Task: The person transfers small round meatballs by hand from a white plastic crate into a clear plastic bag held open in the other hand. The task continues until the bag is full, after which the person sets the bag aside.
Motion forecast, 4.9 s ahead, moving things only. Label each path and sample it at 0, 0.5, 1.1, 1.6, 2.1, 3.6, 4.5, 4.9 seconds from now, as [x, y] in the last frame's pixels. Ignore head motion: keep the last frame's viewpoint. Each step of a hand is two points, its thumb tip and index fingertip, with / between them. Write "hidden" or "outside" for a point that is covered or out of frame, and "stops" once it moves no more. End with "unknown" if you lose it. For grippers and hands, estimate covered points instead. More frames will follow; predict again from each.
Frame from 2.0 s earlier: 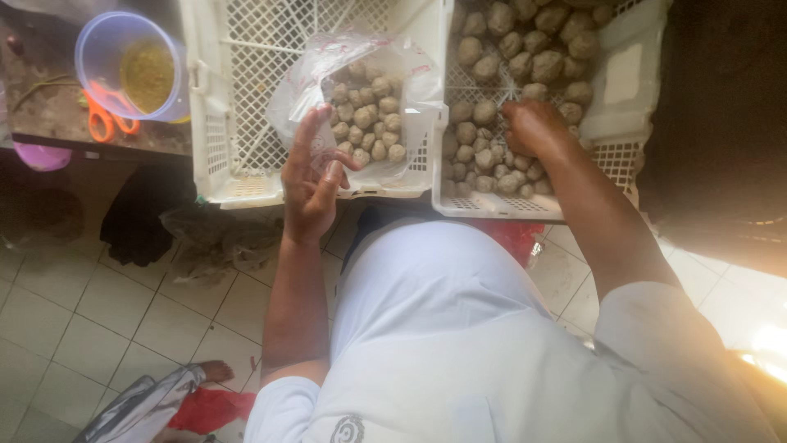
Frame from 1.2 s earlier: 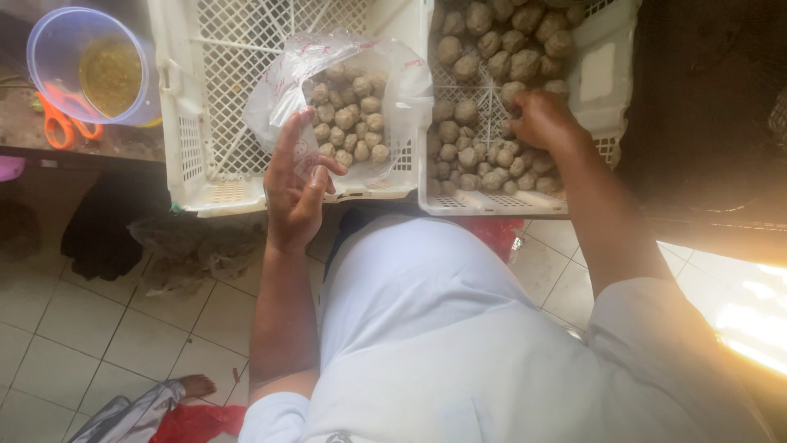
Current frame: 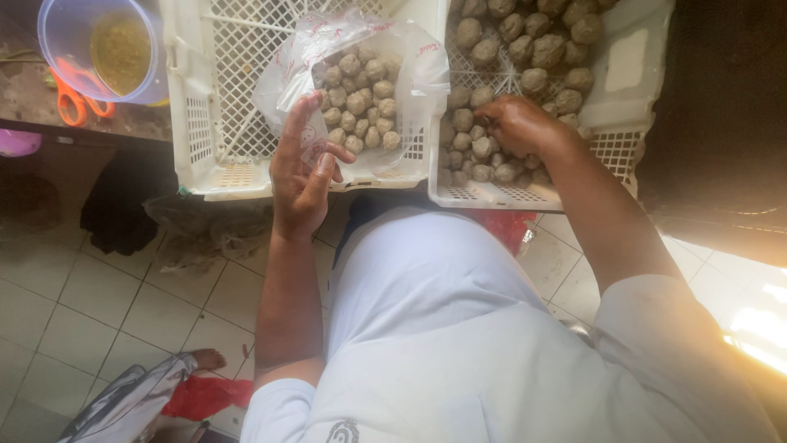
small grey meatball: hidden hidden hidden hidden [514, 99] [423, 152] hidden hidden
left hand: [328, 161]/[304, 98] [320, 162]/[291, 97] [326, 158]/[296, 97] [330, 142]/[299, 83] [334, 154]/[309, 86] [311, 165]/[281, 104] [312, 167]/[283, 103] [319, 158]/[290, 99]
right hand: [500, 128]/[475, 107] [508, 129]/[488, 112] [499, 112]/[497, 101] [493, 110]/[500, 96] [513, 109]/[514, 86] [420, 161]/[408, 138] [493, 113]/[501, 92] [480, 145]/[484, 124]

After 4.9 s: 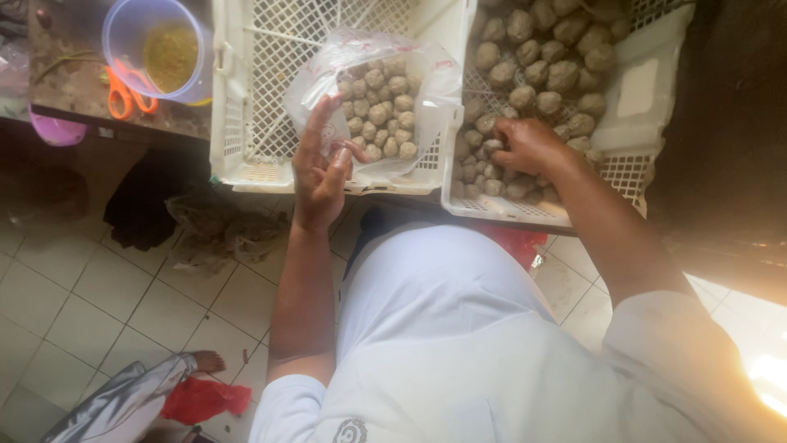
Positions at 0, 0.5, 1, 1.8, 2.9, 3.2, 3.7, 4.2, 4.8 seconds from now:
left hand: [347, 153]/[326, 96] [350, 158]/[336, 99] [352, 160]/[335, 97] [355, 157]/[336, 96] [357, 153]/[340, 92] [356, 156]/[338, 96] [356, 157]/[339, 99] [362, 154]/[346, 96] [356, 158]/[339, 96]
right hand: [496, 156]/[500, 137] [488, 100]/[488, 83] [517, 133]/[511, 131] [526, 94]/[528, 76] [498, 98]/[498, 82] [499, 141]/[474, 128] [482, 152]/[479, 134] [458, 117]/[455, 92] [514, 140]/[504, 123]

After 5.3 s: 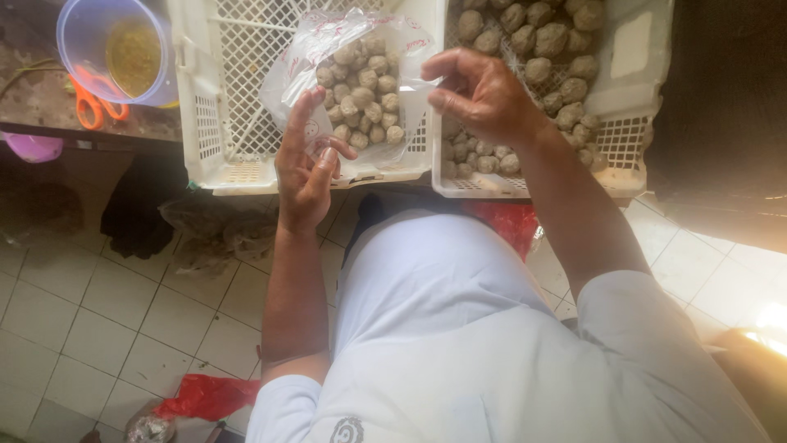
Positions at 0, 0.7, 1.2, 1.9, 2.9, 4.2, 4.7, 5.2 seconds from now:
left hand: [331, 157]/[309, 93] [328, 157]/[305, 96] [326, 158]/[304, 95] [331, 161]/[308, 93] [321, 150]/[294, 99] [330, 149]/[304, 92] [328, 149]/[304, 92] [329, 153]/[304, 100]
right hand: [434, 99]/[428, 77] [480, 137]/[468, 129] [443, 141]/[443, 146] [530, 119]/[535, 105] [515, 141]/[508, 126] [441, 146]/[433, 155] [379, 123]/[367, 91] [547, 136]/[528, 127]

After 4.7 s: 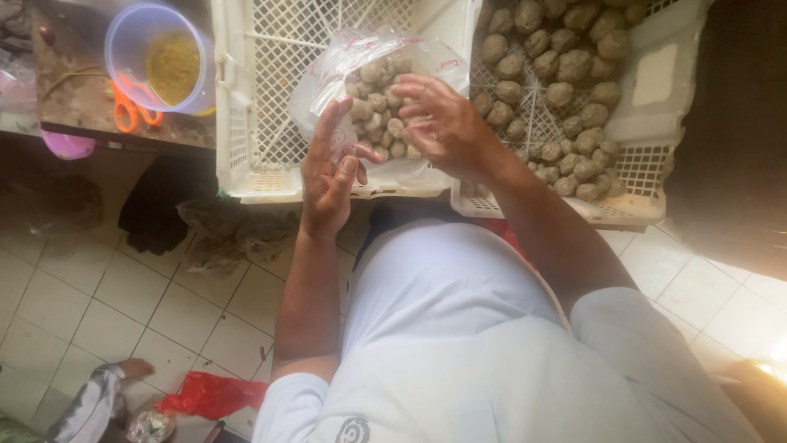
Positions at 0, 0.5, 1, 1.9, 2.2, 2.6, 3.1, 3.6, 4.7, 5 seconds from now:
small grey meatball: hidden hidden hidden hidden hidden [538, 119] [522, 139] [528, 139] hidden hidden
right hand: [403, 130]/[392, 98] [568, 148]/[548, 138] [523, 175]/[518, 160] [535, 119]/[540, 101] [551, 119]/[542, 118] [527, 126]/[537, 112] [510, 144]/[522, 131] [515, 149]/[526, 135] [523, 123]/[528, 103] [516, 145]/[510, 126]

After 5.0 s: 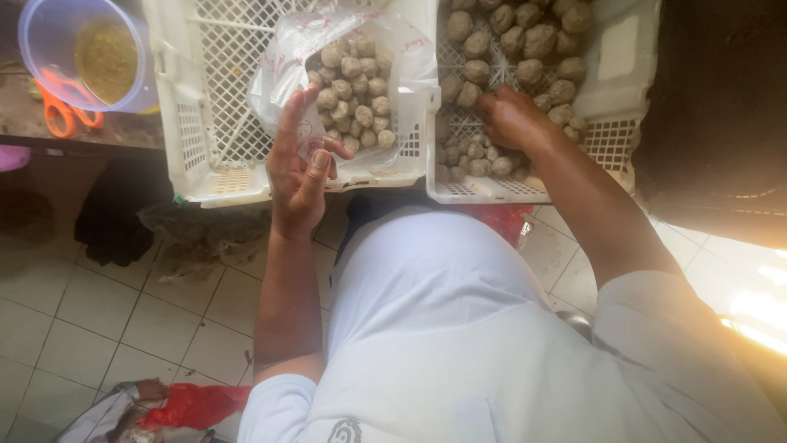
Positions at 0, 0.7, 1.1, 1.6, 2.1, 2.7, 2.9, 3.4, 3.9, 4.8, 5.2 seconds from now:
left hand: [324, 151]/[296, 93] [317, 148]/[288, 90] [313, 146]/[282, 87] [309, 146]/[280, 94] [327, 137]/[300, 80] [313, 137]/[286, 79] [319, 145]/[291, 91] [318, 137]/[292, 78] stops
right hand: [489, 127]/[482, 108] [456, 148]/[443, 138] [466, 114]/[461, 127] [494, 110]/[495, 88] [420, 97]/[417, 81] [479, 130]/[482, 109] [459, 153]/[463, 147] [498, 99]/[505, 79] [453, 137]/[454, 151] [458, 132]/[458, 128] [445, 99]/[445, 83]

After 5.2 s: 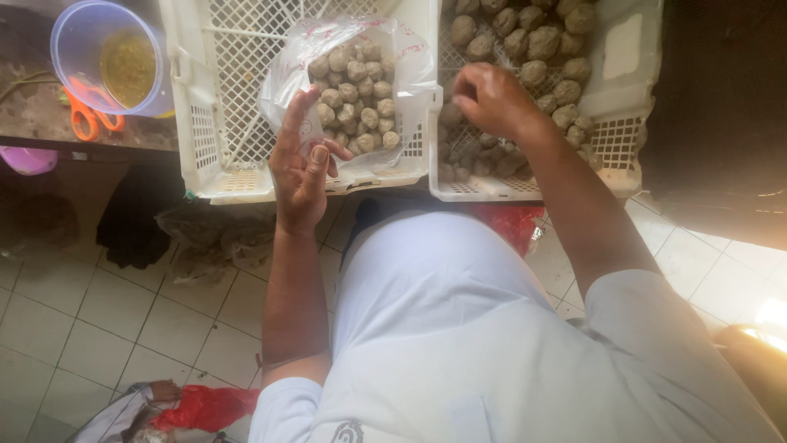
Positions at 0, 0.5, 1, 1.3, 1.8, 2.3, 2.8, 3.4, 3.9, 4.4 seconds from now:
right hand: [451, 104]/[452, 89] [479, 120]/[470, 106] [435, 155]/[439, 150] [465, 122]/[472, 109] [471, 139]/[473, 135] [504, 84]/[513, 70] [513, 128]/[506, 119] [407, 147]/[397, 117] [443, 125]/[432, 142] [448, 159]/[438, 140]

